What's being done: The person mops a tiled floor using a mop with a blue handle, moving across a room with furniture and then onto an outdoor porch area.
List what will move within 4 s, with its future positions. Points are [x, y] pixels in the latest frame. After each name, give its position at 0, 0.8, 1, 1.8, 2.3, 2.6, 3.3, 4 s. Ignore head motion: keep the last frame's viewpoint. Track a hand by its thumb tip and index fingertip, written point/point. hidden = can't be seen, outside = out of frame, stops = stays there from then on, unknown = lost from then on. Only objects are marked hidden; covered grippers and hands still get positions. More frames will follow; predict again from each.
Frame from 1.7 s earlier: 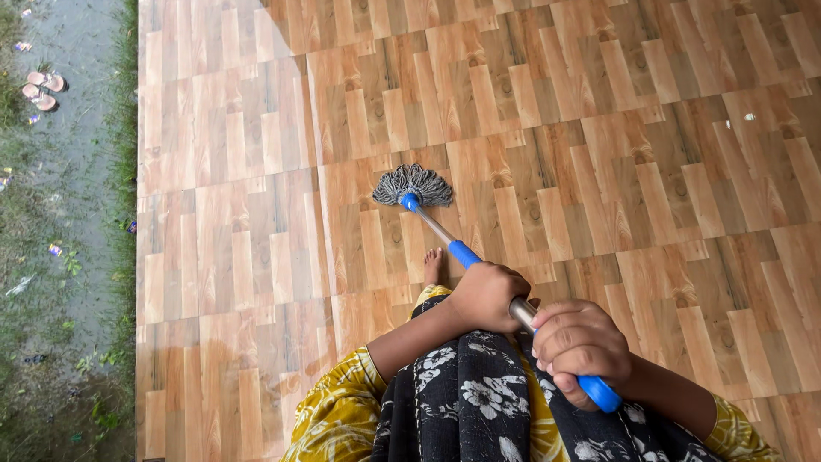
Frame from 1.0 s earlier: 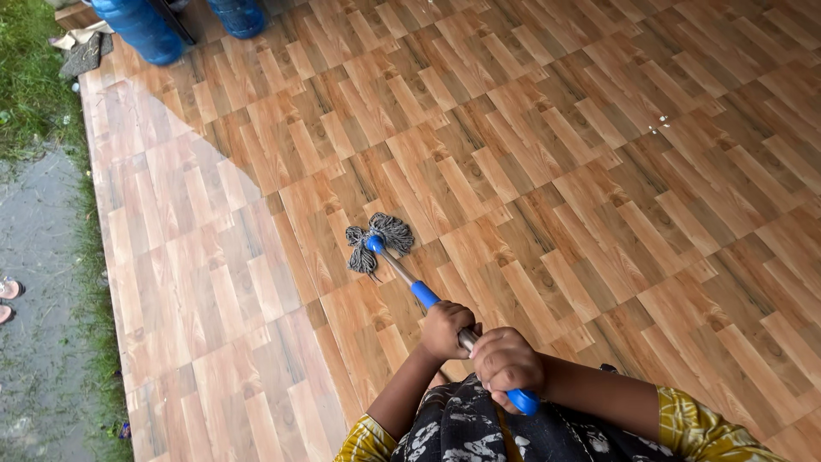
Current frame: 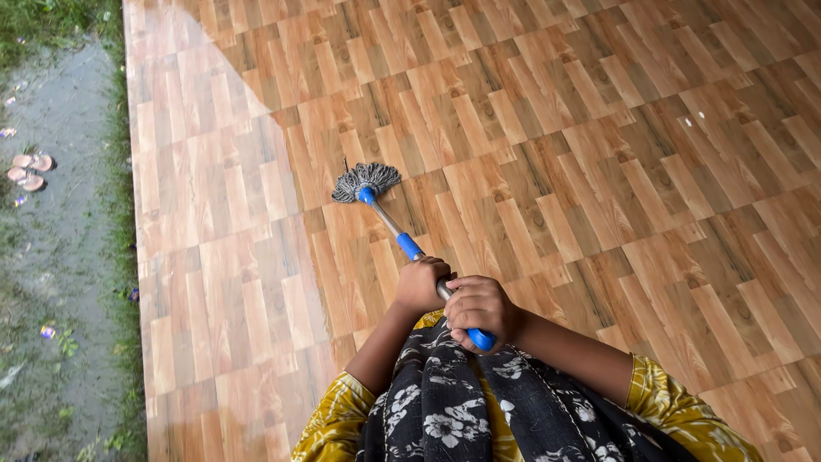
string mop with blue handle: [409, 246] [419, 320] [420, 294] [397, 344] [329, 431] [338, 403] [361, 337] outside
left hand: [454, 284]/[443, 282] [493, 364]/[479, 361] [479, 336]/[467, 332] [469, 367]/[454, 368] [428, 450]/[409, 449] [426, 436]/[409, 434] [411, 375]/[406, 371] outside
right hand: [451, 330]/[458, 328] outside/[503, 456] [474, 420]/[479, 407] [467, 458]/[472, 448] outside outside [403, 461]/[402, 445] outside

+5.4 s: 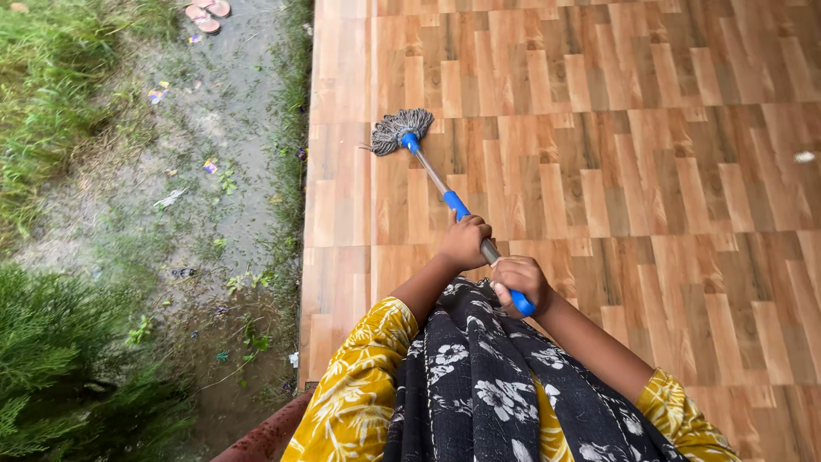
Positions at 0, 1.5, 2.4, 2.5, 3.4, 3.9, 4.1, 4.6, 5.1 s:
string mop with blue handle: [455, 204] [627, 108] [663, 161] [653, 163] [641, 137] [662, 155] [675, 161] [690, 177] [672, 161]
left hand: [491, 244]/[487, 239] [609, 169]/[624, 147] [648, 246]/[664, 232] [647, 249]/[649, 235] [600, 200]/[624, 184] [645, 224]/[651, 207] [662, 232]/[672, 223] [678, 261]/[676, 250] [659, 224]/[657, 217]
right hand: [498, 283]/[498, 286] [603, 186]/[612, 188] [658, 235]/[665, 244] [634, 248]/[643, 251] [580, 226]/[589, 223] [629, 228]/[639, 233] [669, 231]/[676, 237] [664, 276]/[674, 280] [623, 247]/[632, 252]

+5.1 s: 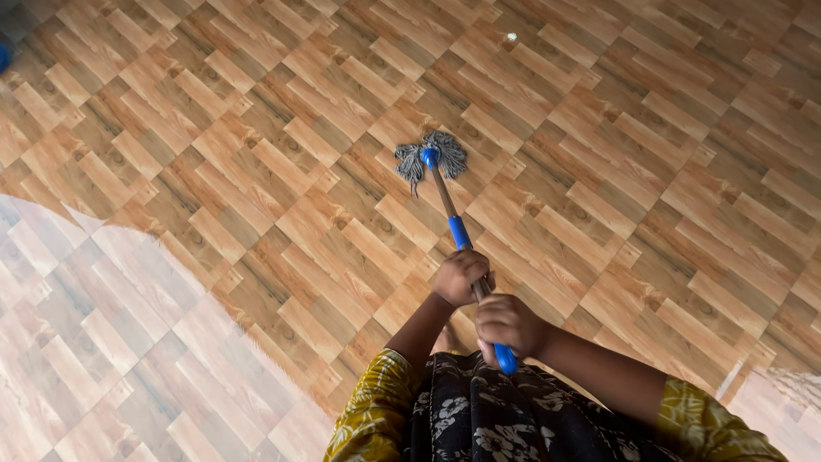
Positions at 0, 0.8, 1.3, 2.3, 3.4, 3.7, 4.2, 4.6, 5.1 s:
string mop with blue handle: [459, 232] [472, 230] [488, 314] [467, 182] [529, 268] [509, 241] [474, 201] [465, 224] [427, 318]
left hand: [492, 273]/[487, 270] [509, 276]/[510, 263] [543, 379]/[534, 361] [483, 249]/[492, 230] [566, 324]/[559, 309] [553, 289]/[536, 283] [500, 251]/[494, 239] [519, 253]/[499, 255] [498, 335]/[477, 336]
right hand: [482, 336]/[491, 338] [502, 312]/[509, 311] outside [482, 278]/[483, 274] [576, 389]/[587, 395] [551, 354]/[559, 358] [507, 307]/[500, 293] [526, 293]/[527, 300] [527, 417]/[529, 413]

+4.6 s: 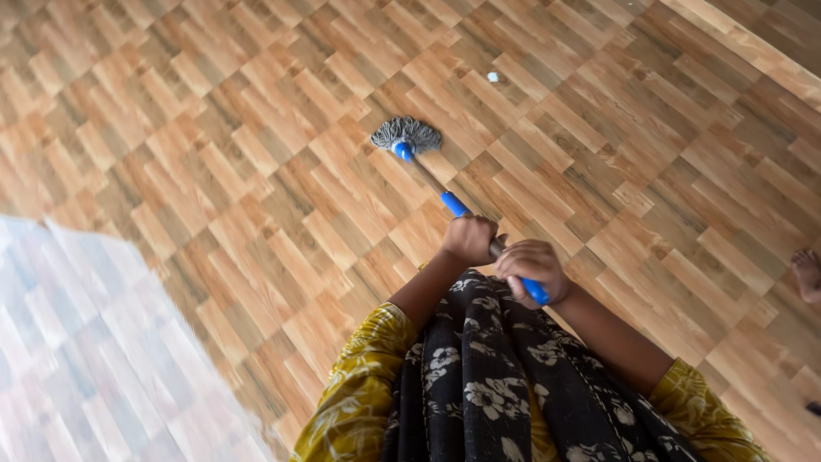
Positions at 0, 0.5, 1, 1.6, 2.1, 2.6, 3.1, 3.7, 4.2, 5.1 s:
string mop with blue handle: [454, 204] [403, 284] [411, 260] [390, 239] [371, 292] [377, 324] [353, 256] [351, 261] [375, 346] [338, 253]
left hand: [506, 239]/[487, 241] [474, 311]/[453, 311] [472, 289]/[458, 292] [442, 266]/[434, 266] [447, 297]/[427, 307] [464, 332]/[443, 337] [414, 272]/[403, 274] [401, 272]/[393, 277] [445, 343]/[427, 341] [391, 276]/[382, 277]
right hand: [507, 273]/[507, 280] [487, 378]/[489, 374] [487, 345]/[489, 344] [465, 318]/[458, 305] [458, 360]/[460, 359] [503, 433]/[493, 414] [424, 322]/[432, 319] [424, 333]/[417, 317] outside/[473, 444] [399, 333]/[398, 320]

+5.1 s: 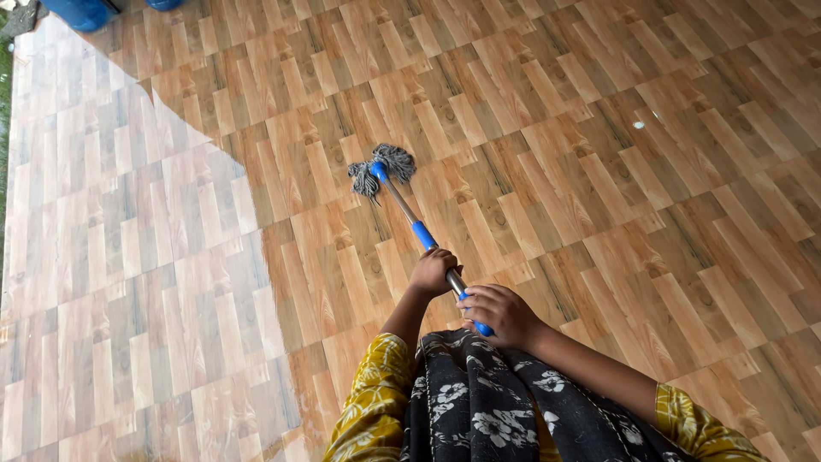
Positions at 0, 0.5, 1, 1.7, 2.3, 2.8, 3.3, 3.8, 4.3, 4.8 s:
string mop with blue handle: [423, 235] [434, 246] [448, 316] [444, 273] [443, 254] [448, 355] [426, 349] [407, 288] [412, 292] [425, 383]
left hand: [463, 271]/[454, 270] [476, 276]/[460, 278] [496, 345]/[484, 341] [489, 300]/[475, 304] [480, 282]/[469, 286] [498, 365]/[481, 368] [481, 377]/[468, 379] [447, 320]/[437, 320] [453, 317]/[441, 319] [484, 392]/[463, 391]
right hand: [465, 325]/[467, 313] [484, 341]/[486, 325] [516, 438]/[518, 428] [495, 383]/[502, 373] [484, 351]/[485, 337] outside outside [446, 390]/[452, 375] [458, 392]/[461, 377] outside

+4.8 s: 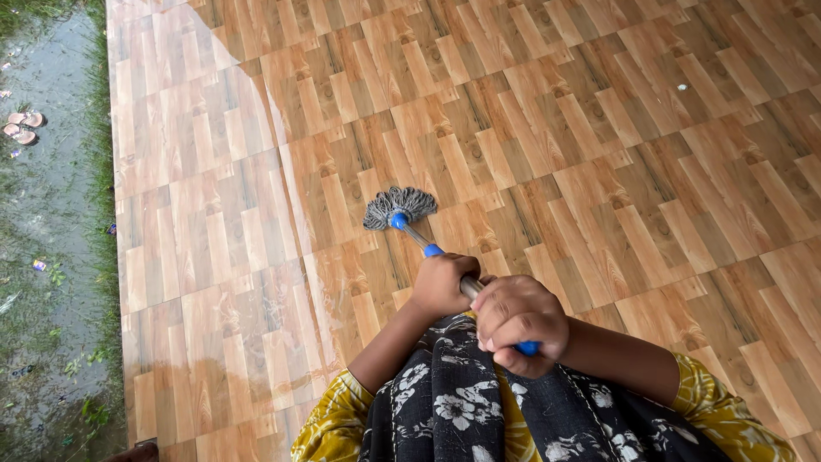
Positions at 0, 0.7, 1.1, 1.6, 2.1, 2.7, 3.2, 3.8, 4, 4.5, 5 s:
string mop with blue handle: [434, 252] [437, 254] [418, 217] [413, 292] [386, 423] [394, 372] [378, 351] outside outside [380, 437] [361, 379]
left hand: [489, 281]/[469, 282] [496, 296]/[480, 296] [449, 264]/[444, 258] [466, 314]/[453, 320] [476, 445]/[451, 443] [462, 401]/[445, 396] [433, 379]/[423, 374] outside outside [462, 447]/[447, 449] [419, 398]/[411, 395]
right hand: [497, 356]/[500, 347] [504, 392]/[509, 376] [447, 332]/[446, 315] [474, 387]/[476, 384] outside outside outside/[437, 461] outside outside outside outside

